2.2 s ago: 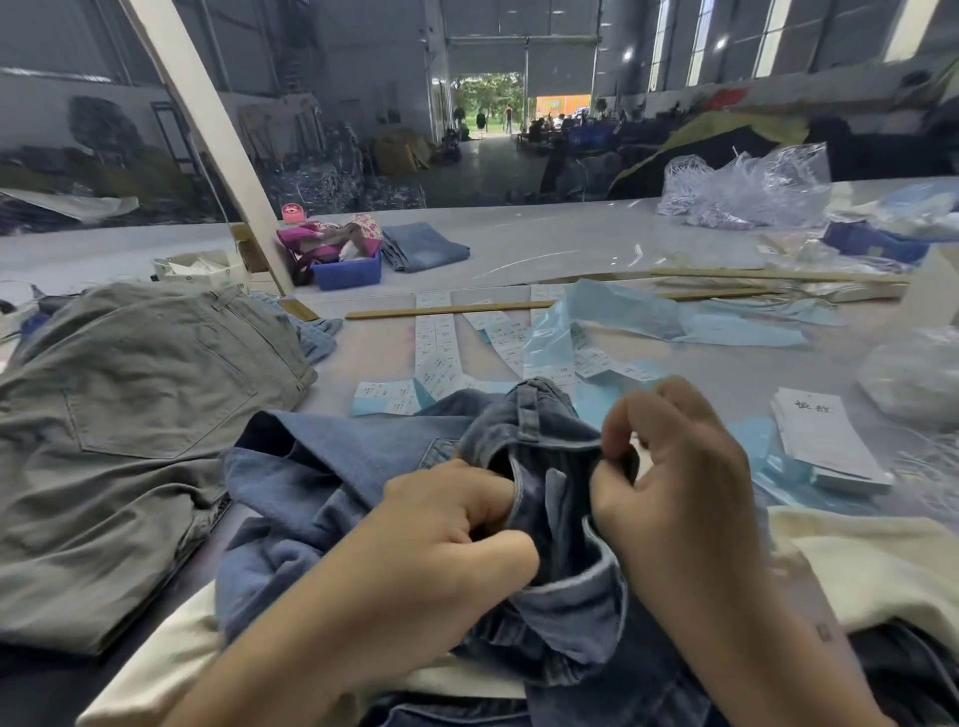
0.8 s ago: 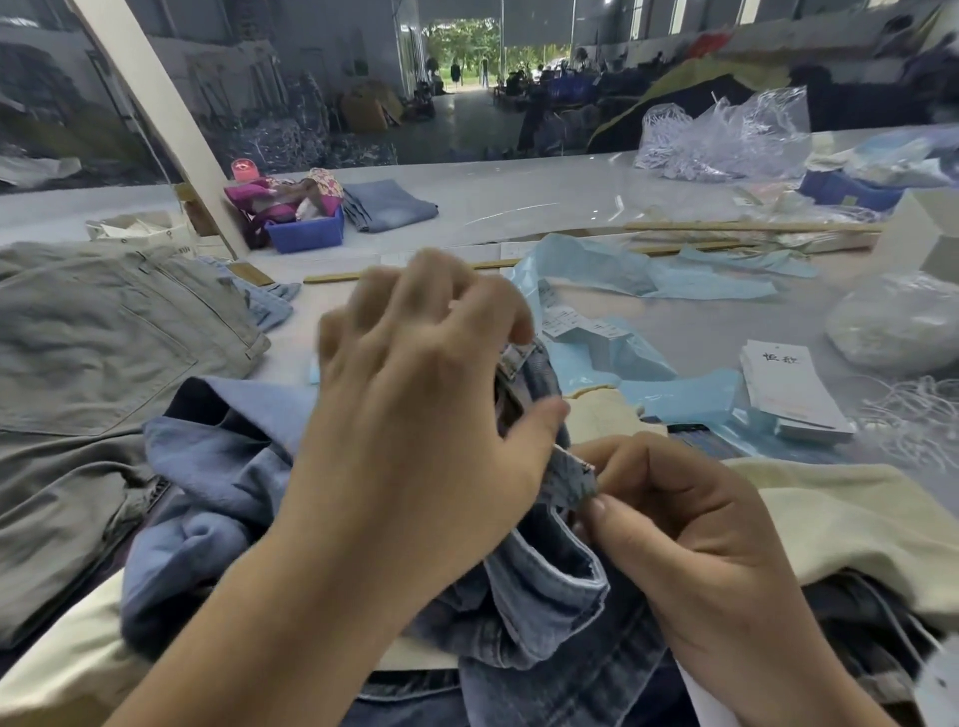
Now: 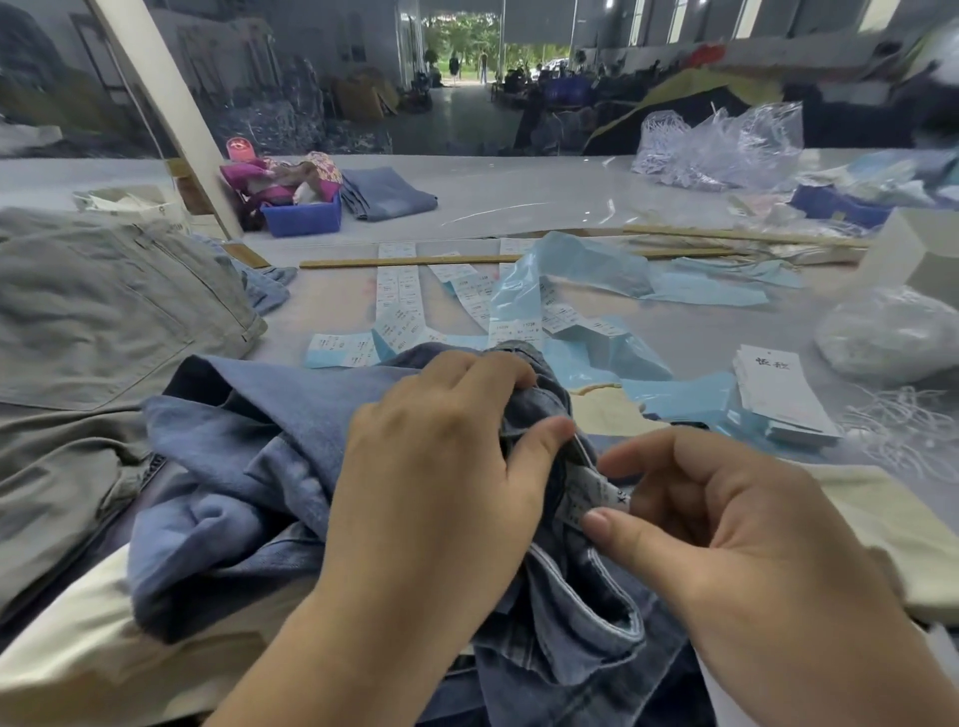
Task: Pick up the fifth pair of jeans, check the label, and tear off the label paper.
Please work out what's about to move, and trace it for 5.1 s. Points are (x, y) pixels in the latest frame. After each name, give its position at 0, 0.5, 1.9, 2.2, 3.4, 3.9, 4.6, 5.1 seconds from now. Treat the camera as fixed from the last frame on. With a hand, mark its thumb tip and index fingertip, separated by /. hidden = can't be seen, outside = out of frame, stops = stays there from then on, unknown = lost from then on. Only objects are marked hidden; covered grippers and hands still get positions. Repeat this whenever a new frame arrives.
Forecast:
blue denim jeans: (330, 480) (346, 476) (344, 477) (348, 475) (331, 465) (429, 456) stops
blue backing strip with white labels: (448, 339) (448, 339) (448, 339) (448, 339) (448, 339) (448, 339) (448, 339) (418, 350)
left hand: (575, 405)/(538, 376) (608, 440)/(549, 401) (651, 507)/(577, 410) (644, 529)/(581, 414) (612, 452)/(588, 405) (800, 519)/(801, 388) (353, 268)/(348, 276) (405, 358)/(398, 354)
right hand: (562, 529)/(583, 435) (594, 526)/(626, 565) (637, 470)/(684, 540) (661, 501)/(679, 525) (665, 531)/(698, 521) (819, 338)/(665, 418) (446, 290)/(456, 290) (418, 360)/(421, 322)

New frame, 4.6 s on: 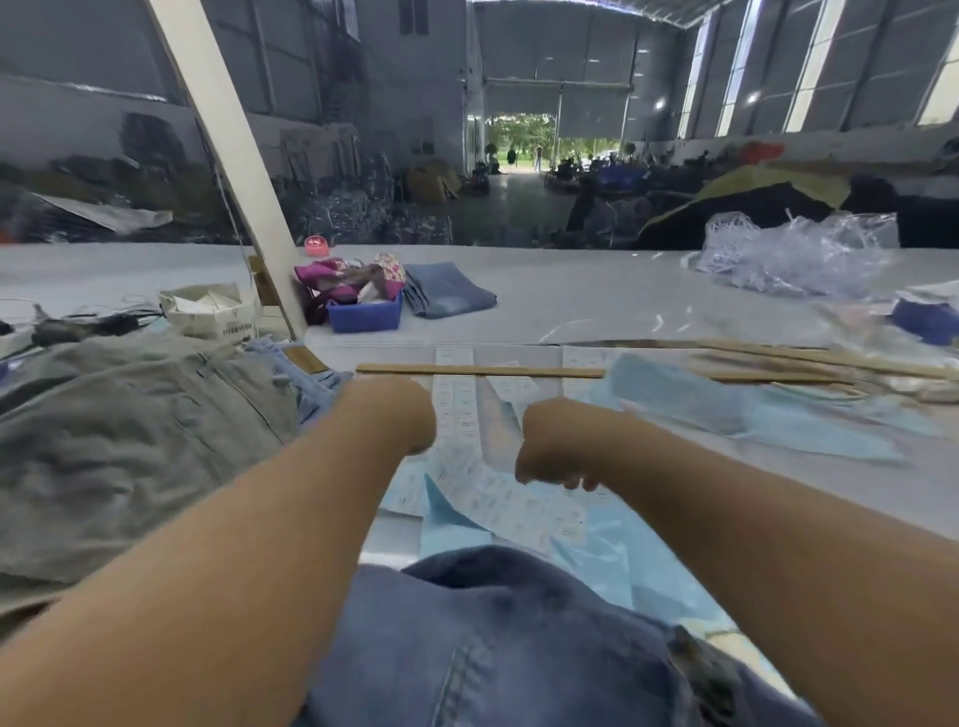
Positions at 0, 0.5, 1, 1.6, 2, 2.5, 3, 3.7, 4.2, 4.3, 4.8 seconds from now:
blue backing strip with white labels: (502, 502) (471, 486) (465, 506) (472, 482) (472, 475) (468, 467) (470, 477) (463, 490) (473, 494) (474, 499) (473, 478)
left hand: (413, 423)/(406, 426) (458, 508)/(451, 503) (448, 477)/(449, 499) (444, 467)/(453, 461) (435, 439)/(452, 447) (433, 434)/(446, 436) (442, 473)/(460, 457) (386, 456)/(383, 470) (499, 502)/(496, 461) (485, 487)/(479, 473) (454, 455)/(447, 437)
right hand: (517, 461)/(528, 459) (472, 509)/(478, 458) (473, 513)/(477, 482) (480, 454)/(488, 466) (481, 442)/(487, 456) (480, 453)/(488, 450) (497, 458)/(505, 475) (506, 481)/(505, 470) (484, 473)/(472, 485) (479, 476)/(477, 484) (498, 475)/(488, 474)

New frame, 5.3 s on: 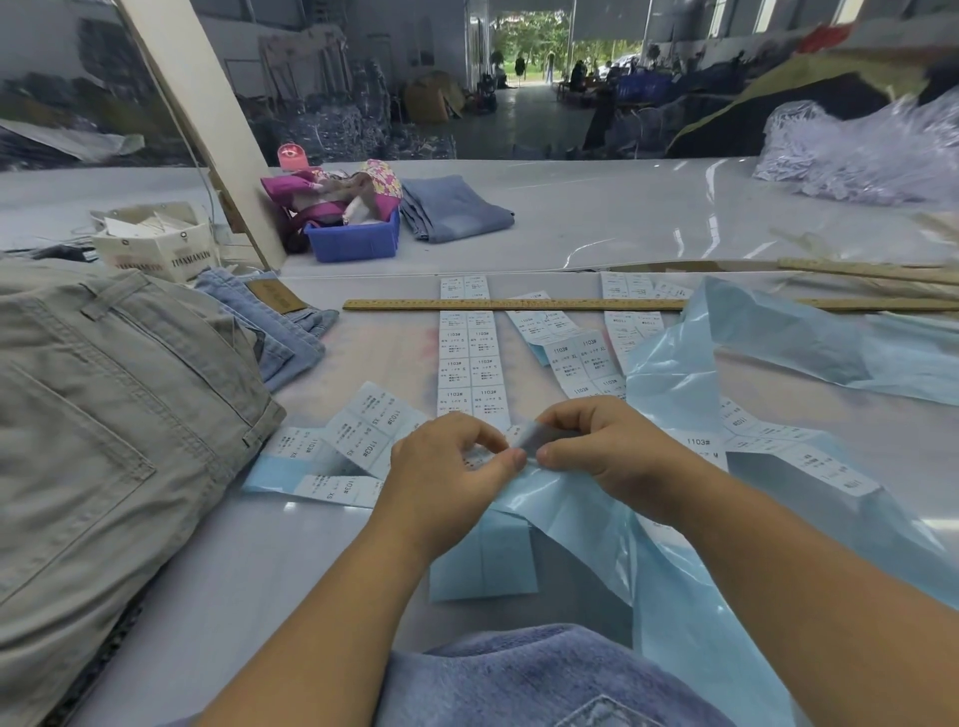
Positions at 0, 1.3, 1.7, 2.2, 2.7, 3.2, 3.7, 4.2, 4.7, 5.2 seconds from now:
blue backing strip with white labels: (521, 472) (518, 491) (514, 490) (498, 472) stops
small white size sticker: hidden (498, 458) (488, 446) (484, 376) outside outside outside outside outside outside
left hand: (523, 451)/(508, 453) (497, 464)/(502, 476) (475, 438)/(479, 444) (458, 369)/(464, 390) outside outside outside outside outside outside
right hand: (540, 466)/(519, 453) (560, 473)/(533, 449) (568, 479)/(543, 473) (551, 402)/(550, 386) outside outside outside outside outside outside

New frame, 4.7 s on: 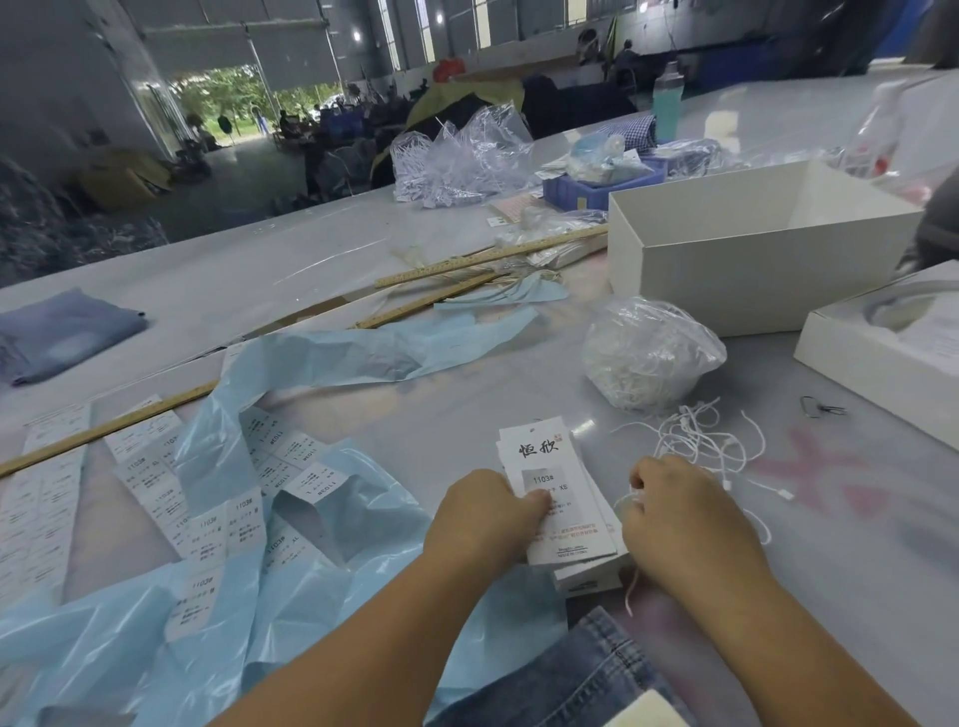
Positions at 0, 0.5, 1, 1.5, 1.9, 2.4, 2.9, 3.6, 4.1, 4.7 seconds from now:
small white size sticker: (550, 496) (554, 507) (561, 501) (557, 494) (551, 491) (559, 500) (558, 496) outside hidden hidden
white hang tag with calligraphy: (556, 492) (562, 497) (566, 492) (564, 486) (560, 482) (571, 483) (554, 475) (266, 612) outside outside
white tag string: hidden hidden hidden hidden (658, 437) (670, 496) (637, 493) hidden hidden hidden
left hand: (544, 487)/(526, 515) (534, 486)/(514, 509) (541, 479)/(522, 513) (536, 475)/(528, 509) (530, 475)/(523, 459) (526, 479)/(529, 464) (560, 453)/(557, 464) outside/(18, 659) unknown
right hand: (641, 490)/(631, 487) (631, 492)/(646, 503) (631, 489)/(628, 482) (630, 472)/(631, 486) (637, 455)/(610, 441) (645, 437)/(653, 445) (607, 449)/(594, 462) unknown

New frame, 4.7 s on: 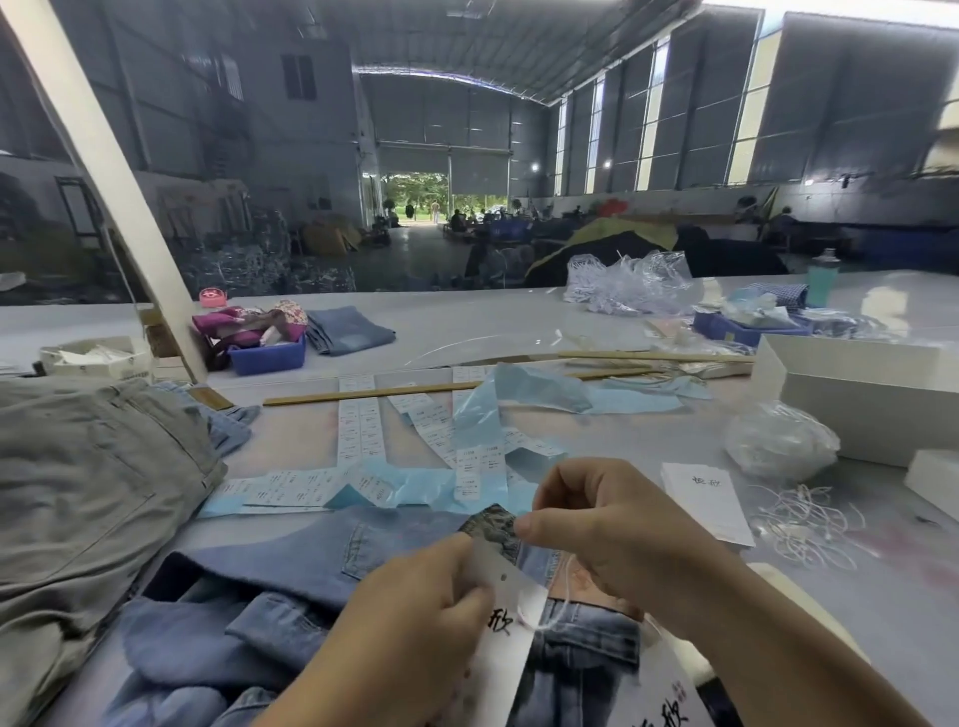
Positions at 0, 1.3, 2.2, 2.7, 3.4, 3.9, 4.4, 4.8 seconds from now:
small white size sticker: (468, 675) (402, 684) (516, 635) (543, 705) (546, 711) (549, 722) (551, 720) (598, 719)
white hang tag with calligraphy: (487, 652) (402, 689) (516, 635) (546, 688) (546, 698) (550, 710) (551, 708) (598, 707)
white tag string: (560, 603) (575, 643) (631, 583) (612, 579) (588, 573) (597, 566) stops
left hand: (485, 569)/(471, 580) (418, 556)/(398, 586) (530, 515)/(546, 512) (581, 588)/(601, 582) (580, 597)/(595, 588) (580, 599)/(602, 593) (584, 602)/(598, 594) (551, 556)/(599, 586)
right hand: (506, 529)/(541, 535) (538, 514)/(546, 558) (611, 540)/(602, 556) (592, 558)/(638, 561) (585, 558)/(579, 568) (599, 554)/(591, 545) (593, 584)/(590, 578) (591, 589)/(584, 583)

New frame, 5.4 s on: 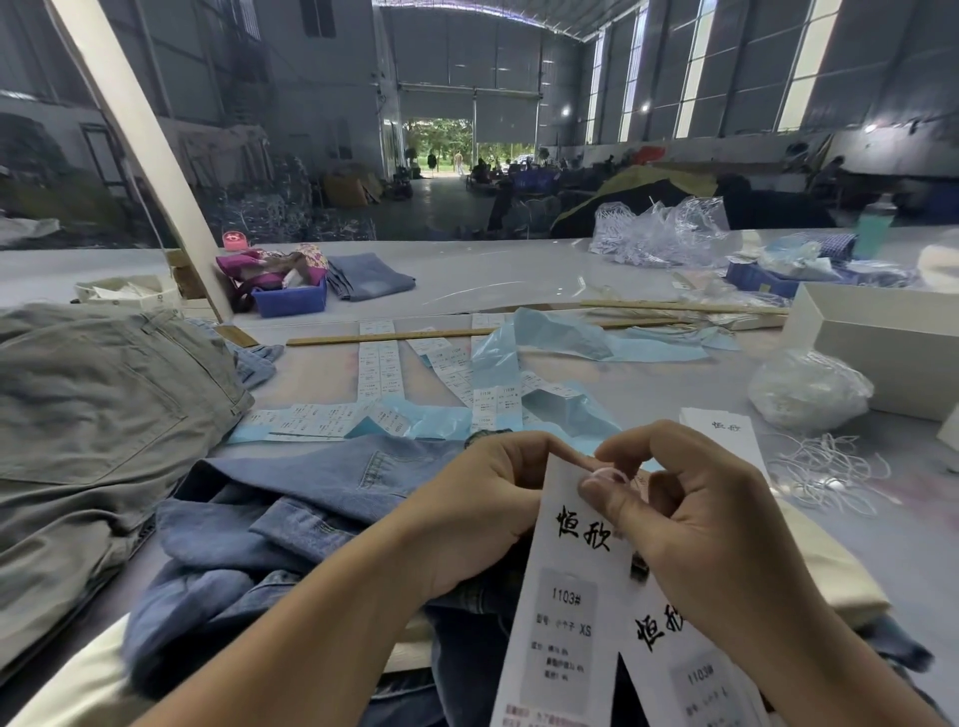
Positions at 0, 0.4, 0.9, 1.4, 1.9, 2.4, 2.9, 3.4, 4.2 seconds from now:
blue denim jeans: (352, 517) (352, 517) (369, 519) (375, 495) (332, 500) (353, 501) (356, 499) (359, 506) (397, 528)
white hang tag with calligraphy: (566, 607) (629, 647) (702, 694) (667, 695) (622, 677) (633, 670) (642, 682) (647, 682) (724, 663)
white tag string: (607, 475) (637, 534) (632, 511) (598, 509) (574, 481) (604, 492) (603, 500) (576, 472) (685, 507)
left hand: (594, 508)/(606, 488) (628, 507)/(632, 498) (613, 550)/(610, 538) (597, 497)/(594, 502) (555, 478)/(588, 481) (585, 493)/(606, 498) (587, 509)/(604, 513) (561, 475)/(574, 487) (673, 465)/(685, 482)
right hand: (578, 483)/(594, 474) (601, 479)/(647, 544) (621, 522)/(635, 550) (593, 517)/(616, 558) (589, 523)/(612, 556) (596, 517)/(628, 555) (591, 537)/(639, 571) (574, 542)/(604, 555) (711, 497)/(681, 468)

